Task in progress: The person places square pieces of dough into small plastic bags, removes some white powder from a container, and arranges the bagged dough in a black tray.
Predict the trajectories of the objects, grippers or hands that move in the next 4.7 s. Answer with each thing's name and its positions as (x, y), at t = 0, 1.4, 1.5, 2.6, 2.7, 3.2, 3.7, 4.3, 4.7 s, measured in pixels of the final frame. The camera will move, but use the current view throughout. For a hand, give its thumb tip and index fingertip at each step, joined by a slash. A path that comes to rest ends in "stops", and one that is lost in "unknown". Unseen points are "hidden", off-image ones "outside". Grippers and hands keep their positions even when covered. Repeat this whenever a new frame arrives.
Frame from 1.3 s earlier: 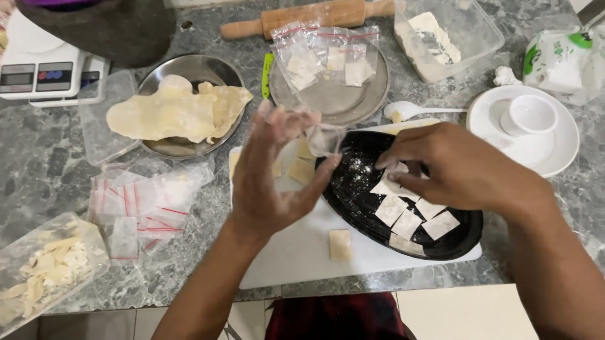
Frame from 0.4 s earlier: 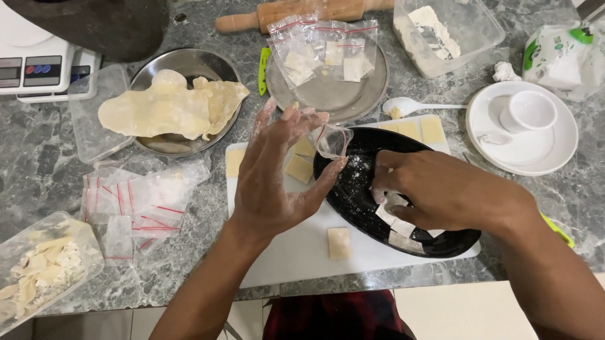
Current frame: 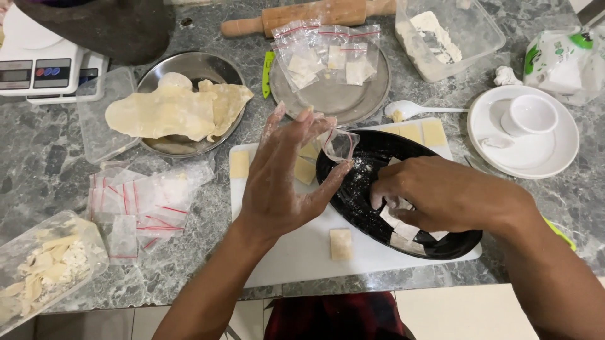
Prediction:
small clear zip bag with red stripe: (337, 145) (349, 154) (350, 154) (358, 150) (357, 153) (359, 156) (358, 144) (355, 153) (350, 158)
floured dough square: (395, 202) (373, 145) (373, 145) (361, 152) (361, 154) (361, 155) (374, 137) (363, 152) (353, 158)
left hand: (345, 167)/(311, 117) (362, 165)/(345, 133) (363, 164)/(348, 136) (365, 164)/(348, 128) (370, 166)/(351, 130) (370, 167)/(355, 135) (366, 175)/(316, 102) (378, 168)/(346, 125) (376, 166)/(339, 109)
right hand: (394, 215)/(379, 211) (385, 141)/(393, 146) (384, 140)/(389, 145) (368, 152)/(374, 157) (367, 153)/(368, 151) (364, 156)/(358, 151) (387, 136)/(391, 133) (364, 155)/(369, 146) (367, 162)/(365, 152)

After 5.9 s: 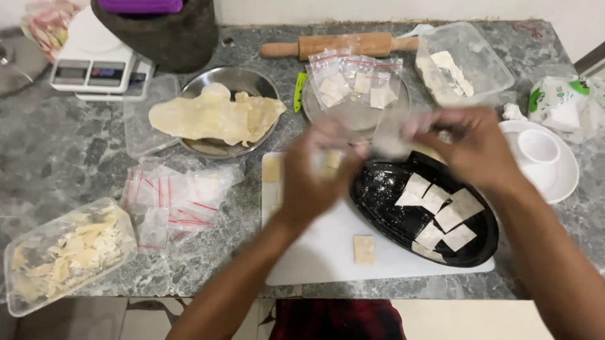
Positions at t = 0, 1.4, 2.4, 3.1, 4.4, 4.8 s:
small clear zip bag with red stripe: (395, 134) (351, 77) stops
floured dough square: (390, 144) (352, 84) stops
small clear zip bag with red stripe: hidden hidden hidden (179, 195) (392, 165) (389, 165)
flour-dusted clear zip bag: hidden hidden hidden hidden (373, 144) (268, 171)
left hand: (363, 148)/(355, 148) (338, 148)/(338, 127) (231, 201)/(230, 173) (190, 199)/(199, 171) (366, 148)/(364, 139) (242, 154)/(244, 148)
right hand: (408, 134)/(404, 131) (461, 110)/(466, 98) (442, 119)/(443, 116) (438, 122)/(439, 120) (409, 177)/(404, 163) (419, 168)/(411, 158)

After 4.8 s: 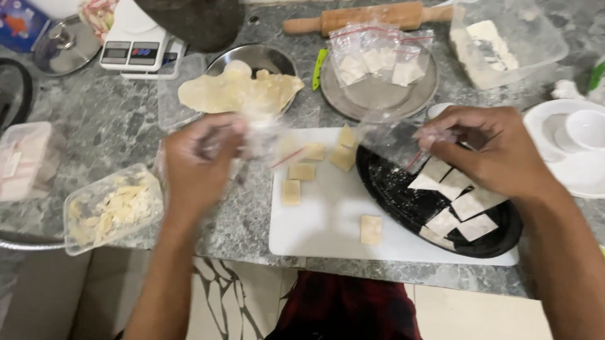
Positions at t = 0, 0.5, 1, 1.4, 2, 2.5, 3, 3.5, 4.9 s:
small clear zip bag with red stripe: (392, 142) (407, 131) (482, 112) (490, 116) (401, 130) (358, 131) (352, 122) (366, 127) (391, 136)
flour-dusted clear zip bag: (272, 144) (226, 163) stops
floured dough square: (429, 175) (429, 175) (429, 175) (429, 175) (429, 175) (429, 175) (424, 180) (425, 176) (404, 144)
left hand: (241, 124)/(245, 119) (239, 135)/(213, 108) (436, 159)/(473, 101) (454, 152)/(481, 123) (411, 160)/(403, 111) (378, 164)/(363, 110) (368, 149)/(347, 100) (380, 161)/(367, 107) (404, 159)/(392, 120)
right hand: (424, 146)/(417, 135) (431, 126)/(432, 125) (448, 119)/(476, 66) (450, 122)/(483, 62) (468, 102)/(480, 60) (435, 127)/(438, 102) (426, 181)/(426, 178) (430, 179)/(426, 180) (419, 146)/(418, 149)

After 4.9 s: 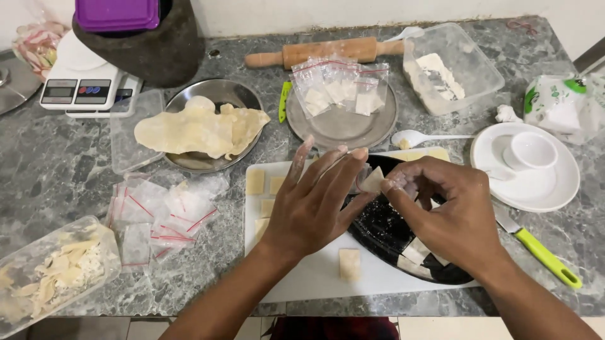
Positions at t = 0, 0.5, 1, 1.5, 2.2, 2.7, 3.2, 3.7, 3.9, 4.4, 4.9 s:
small clear zip bag with red stripe: (360, 178) (359, 178) (361, 169) (387, 163) (371, 189) (326, 77) (310, 86) (311, 95) stops
floured dough square: (373, 180) (361, 179) (372, 172) (398, 164) (367, 202) (332, 89) (317, 99) (315, 104) stops
left hand: (375, 193)/(360, 160) (373, 189)/(359, 158) (385, 211)/(354, 145) (360, 192)/(326, 132) (358, 199)/(364, 183) (256, 142)/(242, 123) (248, 133)/(236, 119) (283, 144)/(281, 136) (314, 164)/(312, 158) (311, 168)/(321, 170) (203, 222)/(199, 199)
right hand: (388, 182)/(387, 185) (374, 188)/(368, 177) (385, 175)/(386, 164) (416, 158)/(421, 146) (381, 202)/(364, 190) (346, 71)/(346, 72) (323, 83)/(327, 84) (369, 100)/(361, 87) (408, 125)/(391, 116) (392, 185)/(383, 176) (384, 186)/(390, 181)

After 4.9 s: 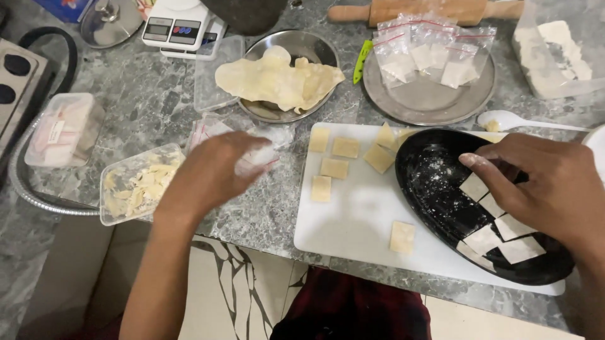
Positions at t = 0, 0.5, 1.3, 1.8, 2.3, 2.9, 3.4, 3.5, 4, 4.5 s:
small clear zip bag with red stripe: hidden (260, 168) (310, 133) (486, 126) (459, 140) (447, 150) (450, 150) (451, 146) (443, 144) (444, 141)
left hand: (274, 166)/(272, 144) (270, 178)/(275, 152) (312, 136)/(301, 96) (477, 139)/(461, 84) (458, 161)/(448, 106) (471, 170)/(460, 113) (449, 172)/(456, 115) (441, 170)/(460, 130) (442, 163)/(458, 129) (437, 147)/(438, 129)
right hand: (467, 164)/(474, 161) (464, 156)/(466, 150) (460, 183)/(462, 163) (475, 164)/(471, 147) (464, 164)/(468, 151) (466, 164)/(465, 155) (474, 163)/(473, 158) (467, 168)/(471, 158) (460, 186)/(453, 167) (457, 188)/(455, 172)

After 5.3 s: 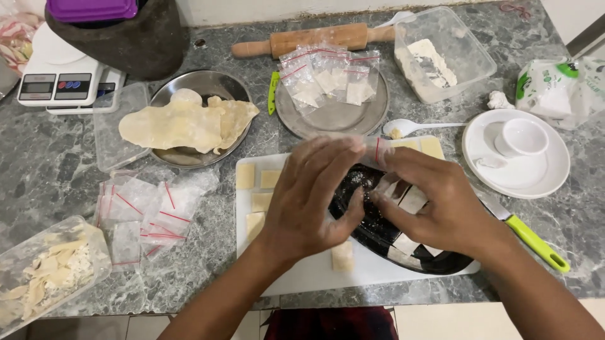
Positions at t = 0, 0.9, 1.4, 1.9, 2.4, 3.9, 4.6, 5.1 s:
small clear zip bag with red stripe: (372, 153) (354, 165) (328, 154) (320, 153) (321, 153) (283, 137) (289, 143) (290, 140)
floured dough square: hidden (391, 190) (391, 190) (385, 197) (370, 186) (369, 207) (374, 194) (428, 74)
left hand: (363, 185)/(357, 152) (366, 184)/(352, 148) (341, 170)/(318, 135) (332, 167)/(305, 139) (335, 167)/(312, 137) (305, 144)/(266, 124) (310, 151)/(275, 125) (309, 153)/(277, 122)
right hand: (376, 195)/(371, 160) (368, 211)/(361, 163) (402, 191)/(385, 178) (398, 189)/(380, 179) (380, 184)/(374, 182) (375, 208)/(374, 205) (377, 199)/(377, 191) (439, 72)/(443, 72)

